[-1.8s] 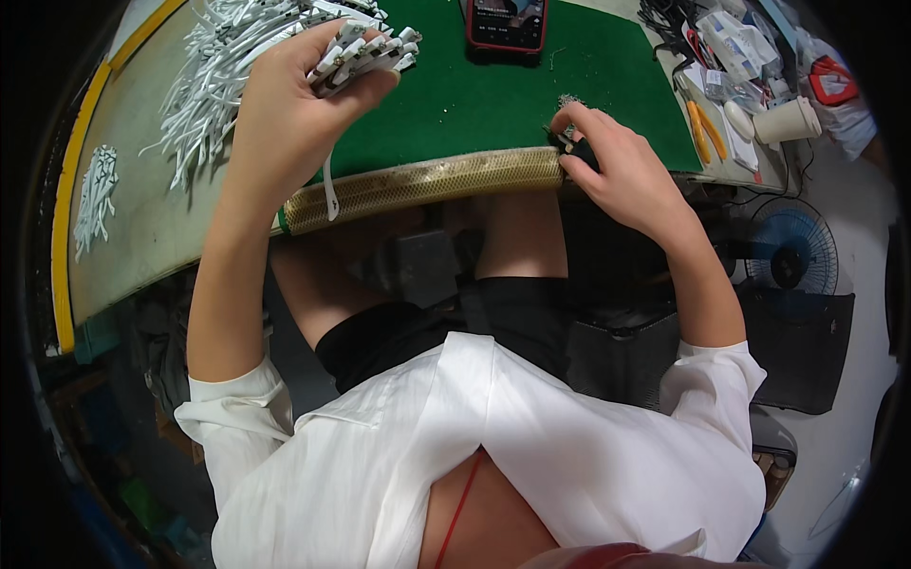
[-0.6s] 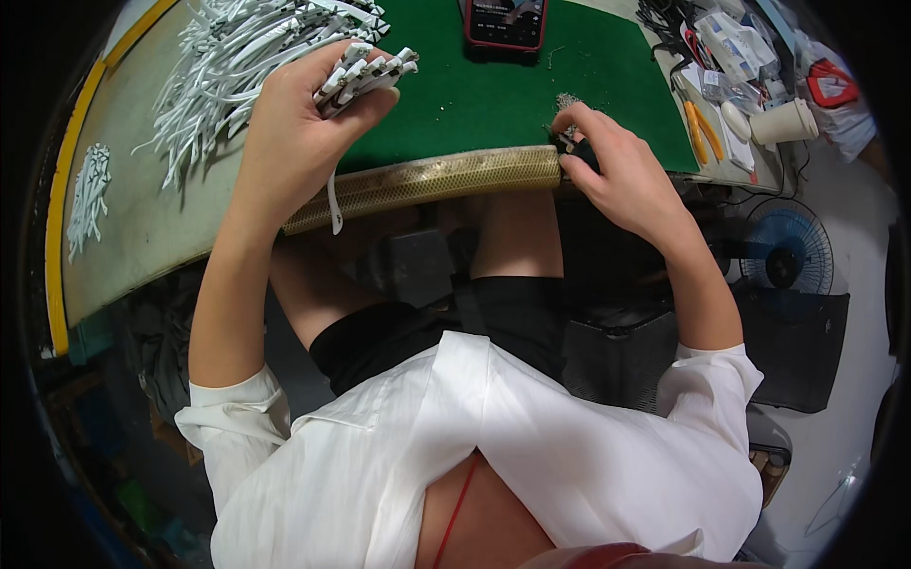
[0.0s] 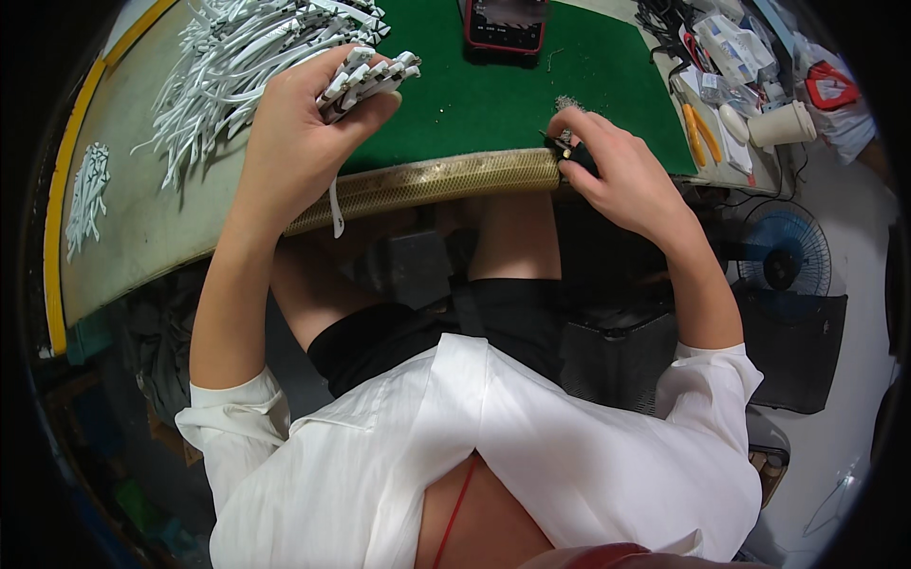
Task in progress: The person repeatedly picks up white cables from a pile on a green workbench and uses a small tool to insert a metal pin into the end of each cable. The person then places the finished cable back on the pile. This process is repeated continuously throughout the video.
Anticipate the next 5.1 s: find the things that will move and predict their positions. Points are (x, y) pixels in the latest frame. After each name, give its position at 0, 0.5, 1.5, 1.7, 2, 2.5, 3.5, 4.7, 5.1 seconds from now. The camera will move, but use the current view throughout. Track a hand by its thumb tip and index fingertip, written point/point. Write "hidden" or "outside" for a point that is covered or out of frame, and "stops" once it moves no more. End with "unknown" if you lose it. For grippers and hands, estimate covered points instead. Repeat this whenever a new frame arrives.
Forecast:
bundle of white plastic strips: (362, 81) (376, 92) (446, 173) (444, 161) (364, 62) (390, 49) (386, 89) (327, 86) (324, 95)
small green-handled screwdriver: (574, 154) (568, 146) (508, 199) (496, 171) (517, 174) (586, 161) (576, 155) (532, 177) (600, 157)
left hand: (387, 105)/(386, 75) (408, 110)/(401, 81) (424, 158)/(444, 108) (410, 165)/(426, 125) (336, 93)/(341, 60) (381, 63)/(364, 56) (422, 103)/(408, 85) (309, 112)/(316, 64) (315, 107)/(309, 81)
right hand: (571, 158)/(564, 134) (568, 153)/(553, 124) (495, 163)/(480, 125) (467, 173)/(488, 101) (482, 189)/(518, 97) (584, 167)/(573, 135) (579, 165)/(563, 133) (499, 189)/(529, 102) (596, 169)/(586, 133)

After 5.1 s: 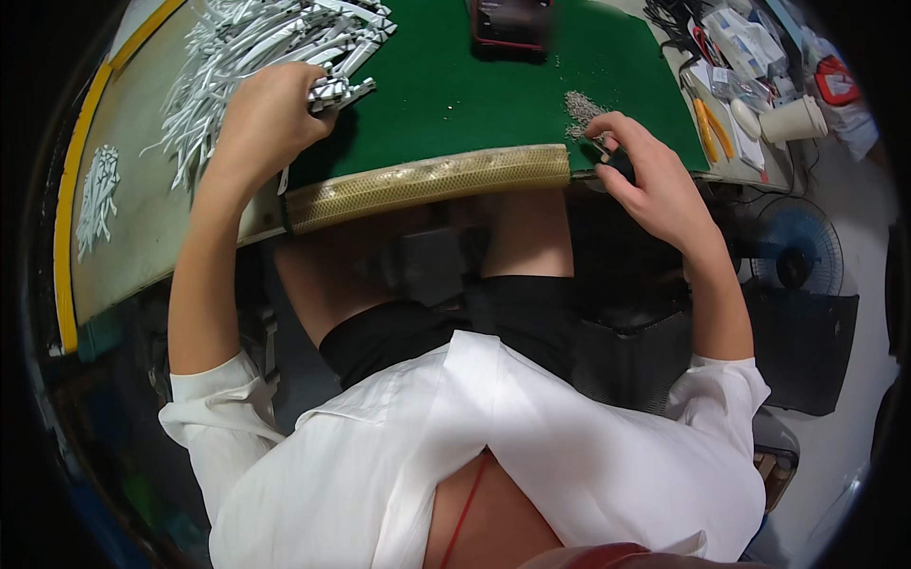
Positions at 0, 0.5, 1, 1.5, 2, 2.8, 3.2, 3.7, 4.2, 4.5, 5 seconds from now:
bundle of white plastic strips: (333, 94) (342, 85) (348, 84) (378, 99) (434, 178) (398, 162) (439, 205) (340, 81) (299, 88) (298, 69) (334, 110)
small green-handled screwdriver: (612, 154) (603, 161) (600, 160) (591, 149) (525, 176) (520, 179) (513, 219) (503, 177) (629, 160) (628, 156) (605, 160)
left hand: (324, 105)/(318, 80) (356, 100)/(369, 54) (374, 105)/(376, 59) (411, 119)/(407, 78) (462, 165)/(440, 106) (443, 163)/(433, 122) (467, 181)/(445, 116) (307, 110)/(323, 54) (266, 102)/(283, 73) (276, 76)/(283, 56) (379, 127)/(382, 83)
right hand: (608, 166)/(597, 130) (600, 169)/(587, 141) (596, 167)/(584, 137) (595, 162)/(580, 132) (503, 185)/(468, 121) (499, 197)/(468, 123) (508, 177)/(473, 144) (467, 193)/(493, 102) (599, 156)/(615, 111) (612, 158)/(620, 120) (598, 169)/(589, 136)

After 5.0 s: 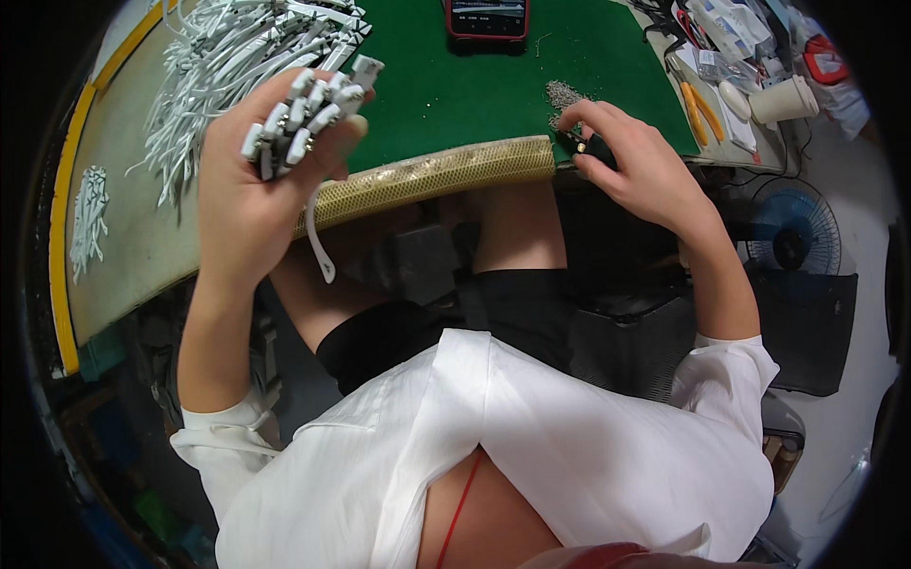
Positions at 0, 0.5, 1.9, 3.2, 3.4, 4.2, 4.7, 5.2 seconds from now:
bundle of white plastic strips: (306, 118) (330, 127) (368, 126) (275, 83) (270, 102) (255, 58) (337, 81) (390, 119)
small green-handled screwdriver: (591, 148) (589, 146) (527, 154) (507, 170) (558, 161) (589, 142) (577, 136) (571, 134)
left hand: (351, 131)/(353, 87) (361, 143)/(363, 105) (412, 129)/(398, 108) (246, 102)/(255, 80) (244, 110)/(253, 97) (294, 76)/(294, 50) (387, 103)/(390, 48) (417, 117)/(407, 81)
right hand: (584, 158)/(573, 125) (583, 149)/(570, 123) (500, 177)/(473, 116) (473, 185)/(492, 99) (528, 166)/(547, 95) (585, 147)/(575, 120) (575, 144)/(560, 119) (577, 145)/(559, 118)

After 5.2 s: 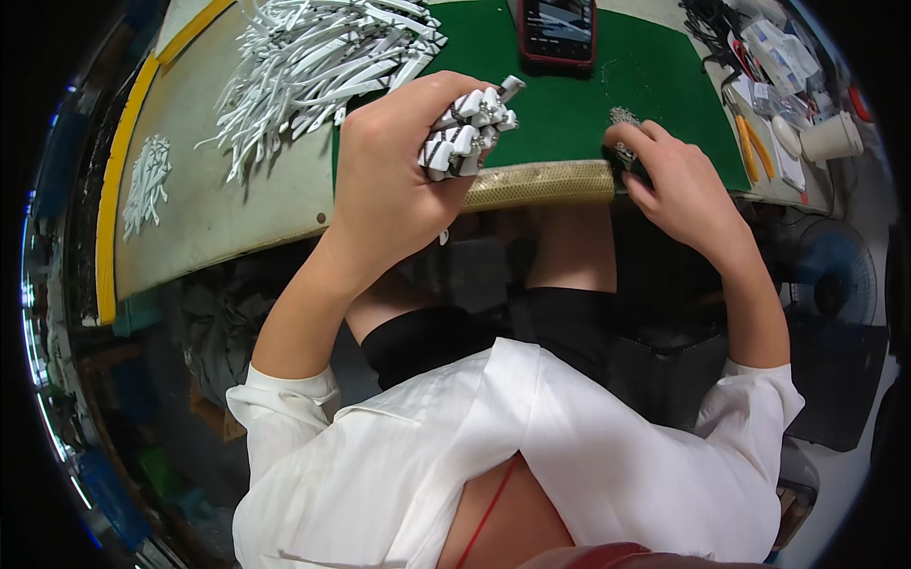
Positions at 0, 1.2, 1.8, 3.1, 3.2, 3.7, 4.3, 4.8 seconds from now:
bundle of white plastic strips: (467, 131) (479, 181) (371, 68) (347, 33) (364, 49) (427, 91) (478, 166) (490, 184)
small green-handled screwdriver: (631, 161) (537, 193) (616, 183) (646, 163) (645, 163) (635, 153) (570, 180) (559, 186)
left hand: (492, 132)/(485, 97) (485, 174)/(488, 124) (351, 76)/(352, 58) (380, 43)/(379, 0) (396, 63)/(396, 19) (461, 126)/(458, 98) (504, 153)/(501, 104) (474, 166)/(492, 119)
right hand: (635, 172)/(620, 145) (534, 172)/(531, 141) (582, 190)/(606, 126) (642, 169)/(637, 142) (641, 168)/(634, 141) (634, 162)/(624, 135) (555, 180)/(519, 122) (522, 176)/(538, 126)

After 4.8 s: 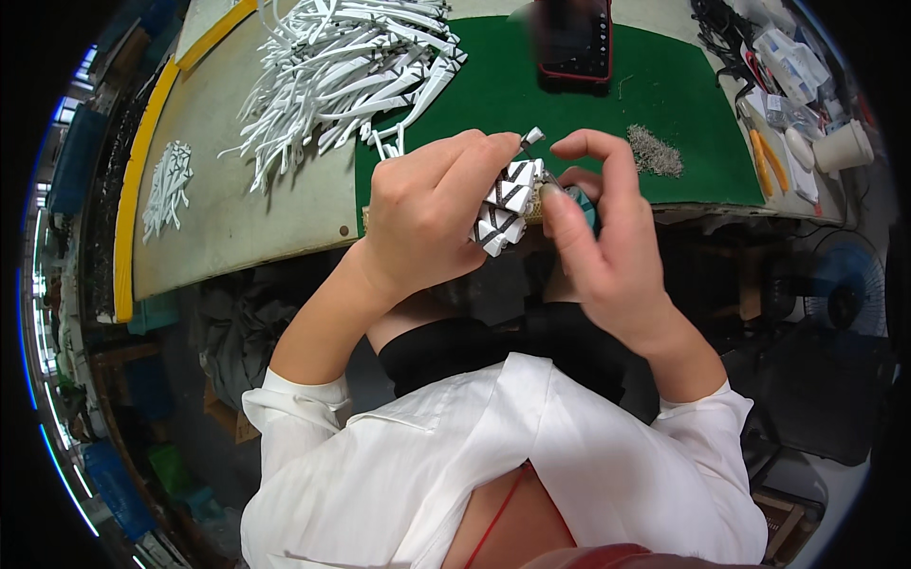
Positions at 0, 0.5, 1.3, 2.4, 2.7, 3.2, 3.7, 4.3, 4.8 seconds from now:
bundle of white plastic strips: (510, 203) (388, 114) (323, 34) (457, 104) (491, 167) (496, 213) (346, 137) (167, 187) (172, 189)
small green-handled screwdriver: (576, 206) (629, 200) (661, 182) (653, 177) (620, 189) (572, 239) (599, 132) (700, 61) (706, 152)
left hand: (494, 185)/(512, 140) (355, 111)/(365, 103) (346, 41)/(348, 18) (497, 140)/(496, 113) (499, 165)/(508, 123) (522, 191)/(508, 142) (365, 141)/(357, 106) (210, 188)/(179, 190) (212, 135)/(172, 132)
right hand: (540, 197)/(557, 147) (598, 203)/(618, 141) (657, 189)/(650, 162) (652, 191)/(641, 162) (610, 207)/(580, 147) (564, 195)/(543, 168) (593, 135)/(568, 77) (671, 62)/(668, 21) (680, 155)/(673, 111)

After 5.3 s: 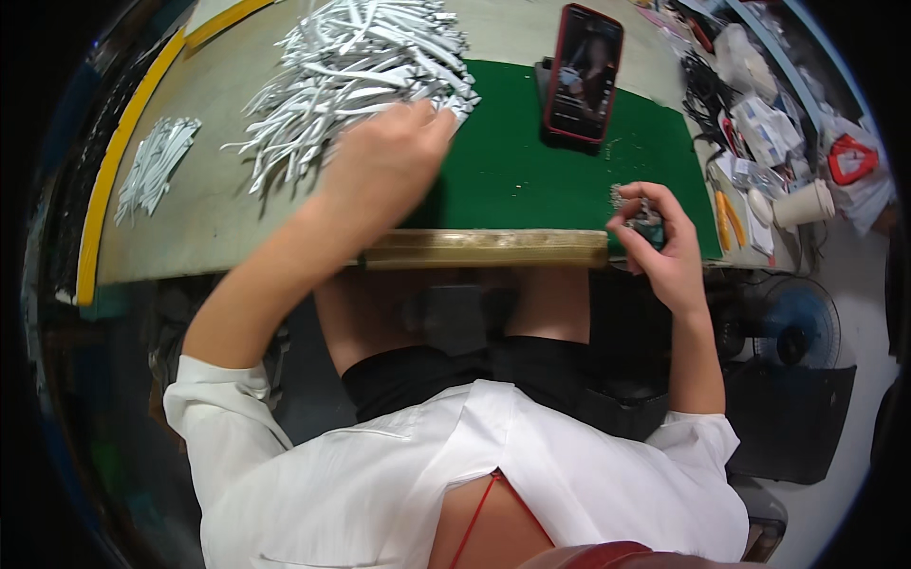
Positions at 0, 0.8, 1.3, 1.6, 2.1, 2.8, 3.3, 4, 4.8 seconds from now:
small green-handled screwdriver: (648, 229) (630, 233) (631, 232) (627, 229) (614, 229) (550, 232) (649, 241) (634, 235) (626, 225)
white plastic strip: (428, 144) (430, 139) (444, 117) (466, 169) (505, 185) (519, 187) (411, 133) (452, 152) (485, 174)
left hand: (403, 126)/(412, 107) (405, 132)/(397, 129) (431, 127)/(436, 107) (471, 166)/(470, 141) (504, 194)/(505, 178) (488, 202)/(504, 189) (409, 135)/(396, 130) (441, 159)/(453, 125) (481, 184)/(482, 168)
right hand: (620, 230)/(622, 193) (622, 238)/(622, 212) (623, 240)/(624, 214) (623, 233)/(620, 209) (599, 236)/(587, 201) (521, 230)/(543, 192) (638, 244)/(638, 212) (629, 239)/(625, 215) (626, 234)/(620, 210)

